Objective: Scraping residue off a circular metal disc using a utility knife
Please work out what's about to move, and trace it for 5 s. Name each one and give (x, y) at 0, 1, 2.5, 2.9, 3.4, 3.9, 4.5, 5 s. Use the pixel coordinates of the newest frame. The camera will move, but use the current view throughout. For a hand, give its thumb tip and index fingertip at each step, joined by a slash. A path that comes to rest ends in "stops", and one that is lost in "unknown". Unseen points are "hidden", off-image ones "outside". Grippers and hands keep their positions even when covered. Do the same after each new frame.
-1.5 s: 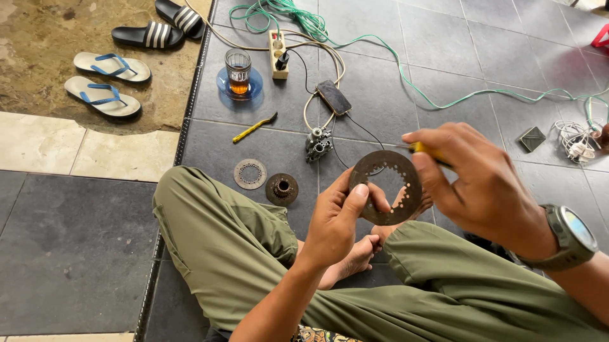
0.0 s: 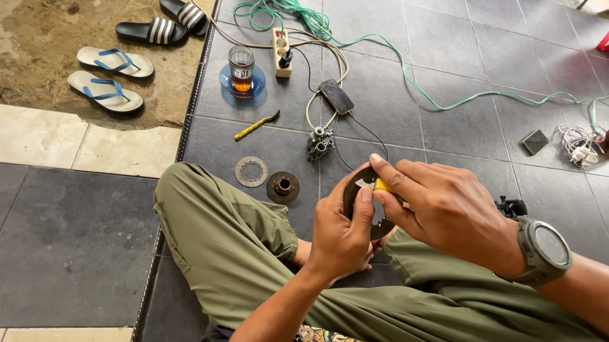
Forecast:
dark toothed metal disc: (370, 201) (368, 201) (368, 202) (368, 202) (369, 203) (369, 203) (370, 204) (387, 206)
yellow utility knife: (384, 185) (384, 184) (384, 187) (385, 187) (385, 187) (384, 186) (385, 185) (428, 157)
left hand: (368, 195)/(376, 168) (369, 194)/(375, 171) (370, 197)/(374, 170) (371, 196)/(377, 175) (371, 195)/(379, 176) (371, 195)/(377, 172) (371, 195)/(379, 174) (343, 178)/(386, 171)
right hand: (382, 197)/(374, 157) (383, 195)/(375, 157) (381, 195)/(375, 158) (384, 194)/(378, 157) (384, 194)/(378, 157) (384, 192)/(377, 155) (384, 192)/(377, 155) (412, 167)/(403, 152)

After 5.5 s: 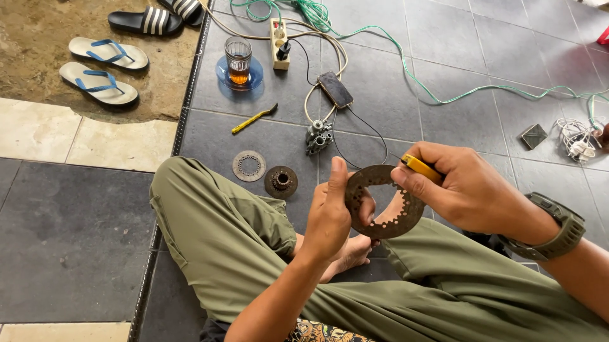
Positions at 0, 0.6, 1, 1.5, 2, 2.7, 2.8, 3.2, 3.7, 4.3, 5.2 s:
dark toothed metal disc: (384, 201) (387, 204) (392, 198) (393, 199) (376, 172) (391, 190) (388, 192) (382, 191) (377, 192) stops
yellow utility knife: (422, 169) (423, 164) (427, 157) (429, 160) (424, 187) (431, 222) (428, 222) (446, 209) (399, 208) (381, 211) (375, 209)
left hand: (335, 164)/(370, 200) (324, 157)/(371, 153) (338, 161)/(376, 165) (330, 155)/(348, 136) (328, 152)/(371, 140) (347, 169)/(382, 142) (321, 169)/(387, 139) (340, 164)/(383, 137) (329, 166)/(381, 137) (344, 169)/(382, 136) (344, 171)/(380, 137)
right hand: (399, 180)/(409, 190) (402, 175)/(415, 191) (406, 171)/(409, 183) (407, 175)/(412, 181) (381, 192)/(386, 193) (388, 231)/(397, 229) (387, 234)/(392, 229) (427, 226)/(439, 195) (404, 229)/(401, 200) (391, 229)/(385, 212) (385, 228)/(382, 211)

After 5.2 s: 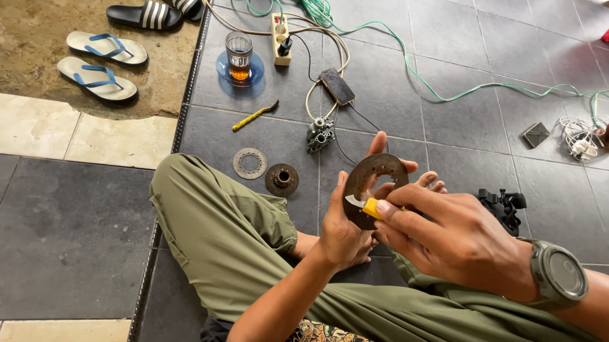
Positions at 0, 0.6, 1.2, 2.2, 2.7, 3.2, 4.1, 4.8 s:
yellow utility knife: (379, 209) (376, 209) (381, 197) (388, 184) (385, 189) (383, 192) (380, 191) (385, 180)
left hand: (347, 170)/(384, 135) (347, 169)/(388, 135) (349, 177)/(373, 134) (350, 183)/(379, 139) (350, 185)/(378, 138) (346, 183)/(370, 133) (353, 190)/(374, 136) (346, 192)/(368, 136)
right hand: (388, 228)/(385, 211) (391, 225)/(385, 210) (393, 210)/(393, 200) (398, 199)/(400, 188) (399, 202)/(398, 192) (399, 206)/(396, 197) (396, 203)/(391, 195) (397, 195)/(398, 184)

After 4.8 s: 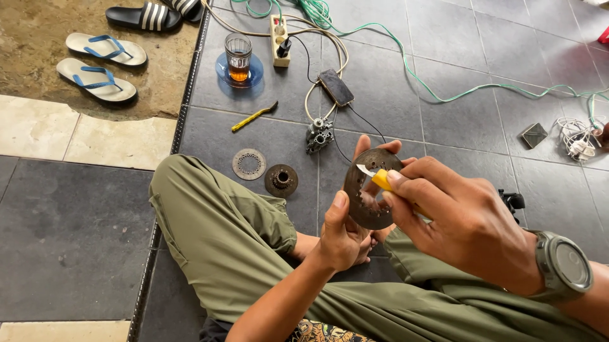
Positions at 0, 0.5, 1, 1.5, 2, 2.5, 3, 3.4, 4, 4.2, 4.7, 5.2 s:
yellow utility knife: (384, 181) (380, 188) (379, 194) (383, 191) (383, 186) (383, 186) (378, 193) (383, 181) (384, 178) (383, 184) (381, 190) (383, 183)
left hand: (345, 193)/(367, 136) (345, 197)/(364, 136) (346, 199)/(362, 136) (346, 203)/(361, 138) (348, 202)/(361, 137) (347, 208)/(360, 138) (347, 206)/(359, 136) (345, 206)/(357, 138) stops
right hand: (396, 195)/(397, 184) (394, 203)/(391, 191) (393, 211)/(388, 196) (397, 207)/(394, 195) (396, 201)/(395, 188) (397, 203)/(397, 190) (392, 210)/(389, 194) (397, 197)/(396, 187) (398, 196)/(396, 183) (397, 200)/(395, 189) (396, 207)/(390, 191) (398, 200)/(395, 188)

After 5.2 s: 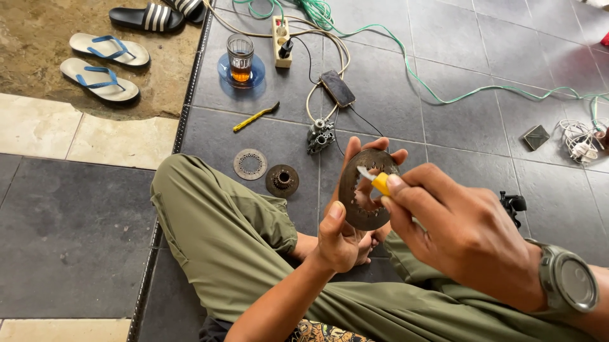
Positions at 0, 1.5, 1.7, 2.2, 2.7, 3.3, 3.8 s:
yellow utility knife: (383, 184) (382, 188) (383, 188) (426, 153) (417, 154) (424, 153) (424, 153)
left hand: (341, 206)/(359, 138) (343, 208)/(357, 140) (344, 208)/(361, 139) (327, 196)/(358, 138) (326, 180)/(350, 141) (329, 163)/(357, 163) (330, 161)/(388, 142)
right hand: (398, 201)/(396, 189) (397, 204)/(394, 192) (397, 204)/(395, 194) (407, 170)/(416, 129) (392, 177)/(393, 140) (400, 178)/(402, 135) (398, 179)/(401, 134)

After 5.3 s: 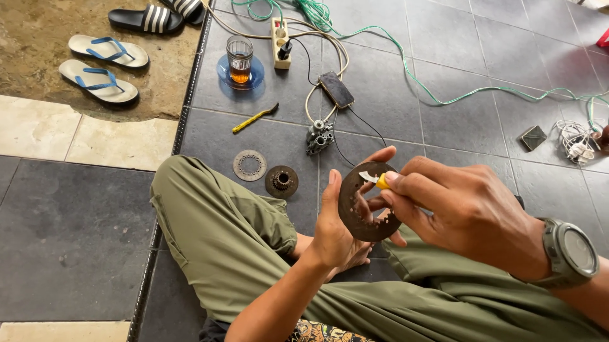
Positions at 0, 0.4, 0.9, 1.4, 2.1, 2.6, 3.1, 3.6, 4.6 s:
right hand: (395, 195)/(395, 182) (397, 204)/(399, 195) (396, 201)/(399, 196) (394, 198)/(395, 189) (393, 204)/(398, 200) (397, 193)/(409, 196) (400, 198)/(401, 189) (401, 193)/(401, 182) (400, 204)/(401, 193)

